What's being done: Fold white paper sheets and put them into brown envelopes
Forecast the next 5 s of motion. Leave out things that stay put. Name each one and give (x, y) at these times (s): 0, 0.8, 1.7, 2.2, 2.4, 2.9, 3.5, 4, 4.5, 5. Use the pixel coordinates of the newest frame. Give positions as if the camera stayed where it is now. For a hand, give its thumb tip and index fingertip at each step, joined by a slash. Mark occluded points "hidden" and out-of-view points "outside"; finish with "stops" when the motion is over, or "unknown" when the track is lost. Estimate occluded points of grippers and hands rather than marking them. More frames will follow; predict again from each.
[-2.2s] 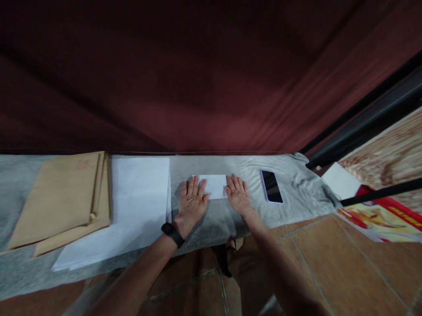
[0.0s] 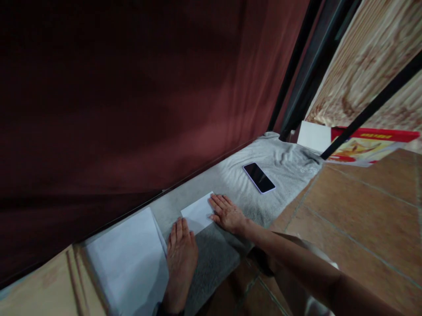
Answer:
folded white paper sheet: (200, 214) (203, 212) (200, 217) (198, 225) (199, 224) (200, 223) (203, 223) (202, 225) (199, 225) (201, 222)
left hand: (189, 233)/(186, 219) (193, 221)/(189, 216) (186, 226)/(172, 212) (181, 230)/(175, 212) (192, 225)/(186, 211) (211, 227)/(198, 214) (208, 231)/(193, 219) (204, 234)/(193, 219) (196, 234)/(187, 219) (208, 226)/(197, 212)
right hand: (210, 218)/(208, 202) (202, 234)/(199, 212) (216, 202)/(214, 198) (204, 220)/(197, 211) (202, 230)/(196, 215) (208, 226)/(198, 214) (218, 217)/(212, 204) (206, 231)/(196, 219) (210, 225)/(203, 210) (214, 218)/(209, 204)

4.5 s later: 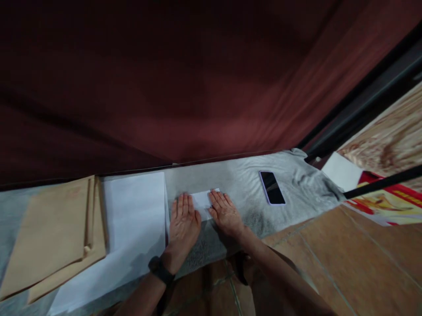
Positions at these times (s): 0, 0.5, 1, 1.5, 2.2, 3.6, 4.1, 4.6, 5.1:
folded white paper sheet: (201, 206) (203, 204) (202, 204) (202, 205) (203, 205) (198, 192) (210, 200) (213, 207) (214, 206)
left hand: (196, 213)/(193, 196) (208, 210)/(203, 194) (200, 212)/(200, 196) (197, 213)/(191, 197) (215, 232)/(207, 210) (197, 197)/(200, 198) (191, 202)/(186, 192) (196, 212)/(194, 199) (214, 214)/(206, 197)
right hand: (210, 210)/(209, 195) (216, 206)/(215, 192) (205, 214)/(205, 198) (212, 210)/(214, 193) (216, 209)/(216, 194) (216, 193)/(211, 193) (220, 194)/(221, 196) (201, 212)/(199, 199) (204, 218)/(200, 201)

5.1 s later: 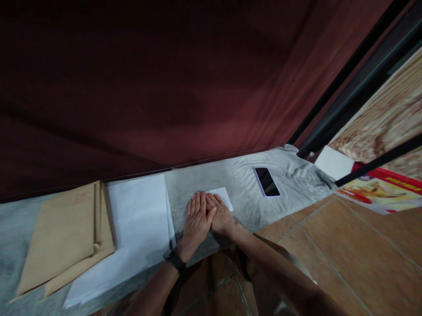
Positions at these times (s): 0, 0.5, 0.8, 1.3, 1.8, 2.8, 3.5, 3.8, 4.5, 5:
folded white paper sheet: (212, 203) (209, 203) (210, 204) (211, 203) (211, 192) (214, 207) (215, 207) (216, 206) (213, 196) (214, 207)
left hand: (213, 209)/(204, 194) (212, 213)/(201, 196) (210, 213)/(200, 197) (210, 213)/(199, 197) (198, 197)/(184, 184) (197, 214)/(209, 208) (215, 223)/(207, 200) (215, 223)/(206, 200) (203, 201)/(204, 202) (198, 203)/(195, 191)
right hand: (204, 214)/(199, 199) (213, 206)/(212, 193) (221, 202)/(222, 188) (227, 196)/(226, 194) (225, 187)/(226, 189) (211, 210)/(207, 198) (226, 202)/(223, 190) (232, 196)/(229, 196) (232, 190)/(229, 189) (228, 199)/(230, 204)

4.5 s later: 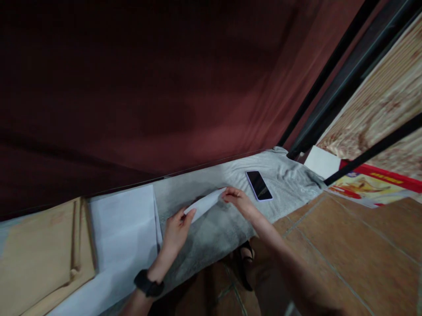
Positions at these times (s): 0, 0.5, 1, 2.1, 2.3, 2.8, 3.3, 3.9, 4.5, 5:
folded white paper sheet: (204, 205) (206, 216) (208, 215) (206, 216) (207, 215) (206, 207) (208, 212) stops
left hand: (194, 211)/(195, 212) (189, 213)/(186, 200) (212, 227)/(207, 210) (199, 229)/(193, 210) (199, 228)/(194, 210) (191, 213)/(179, 197) (193, 224)/(201, 221) (202, 228)/(203, 209) (211, 224)/(199, 207) (210, 228)/(198, 210)
right hand: (223, 197)/(221, 196) (221, 207)/(223, 212) (222, 206)/(223, 209) (217, 216)/(218, 200) (223, 207)/(222, 198) (220, 199)/(221, 201) (230, 208)/(223, 212) (205, 225)/(202, 209) (214, 221)/(212, 205) (218, 217)/(220, 201)

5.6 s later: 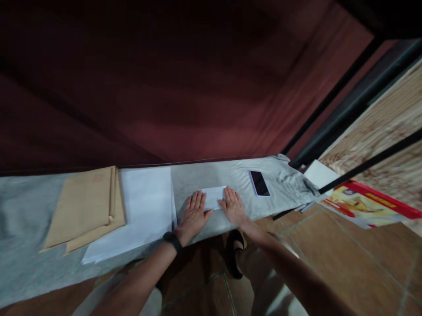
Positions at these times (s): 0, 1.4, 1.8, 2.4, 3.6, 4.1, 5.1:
folded white paper sheet: (213, 198) (214, 188) (214, 192) (216, 195) (216, 197) stops
left hand: (210, 210)/(205, 195) (203, 190)/(201, 192) (207, 190)/(204, 189) (215, 201)/(215, 190) (218, 206)/(214, 192) (217, 206)/(214, 192) (208, 205)/(205, 192)
right hand: (221, 202)/(224, 190) (227, 188)/(225, 183) (229, 188)/(227, 190) (227, 198)/(227, 201) (227, 199)/(226, 202) (229, 195)/(229, 189) (222, 200)/(225, 189)

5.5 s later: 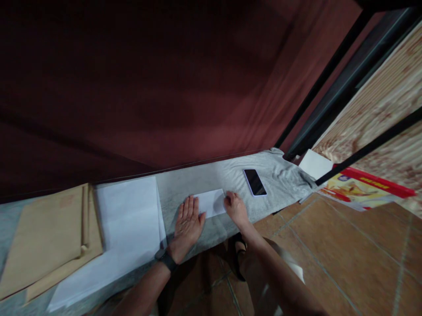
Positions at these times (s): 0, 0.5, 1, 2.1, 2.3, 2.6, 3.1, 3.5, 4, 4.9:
right hand: (226, 200)/(226, 194) (226, 199)/(223, 201) (227, 198)/(226, 202) (224, 198)/(224, 196) (226, 204)/(217, 200) (229, 210)/(214, 204) (228, 211)/(215, 202) (229, 209)/(215, 202) (225, 195)/(224, 200) (224, 202)/(222, 203)

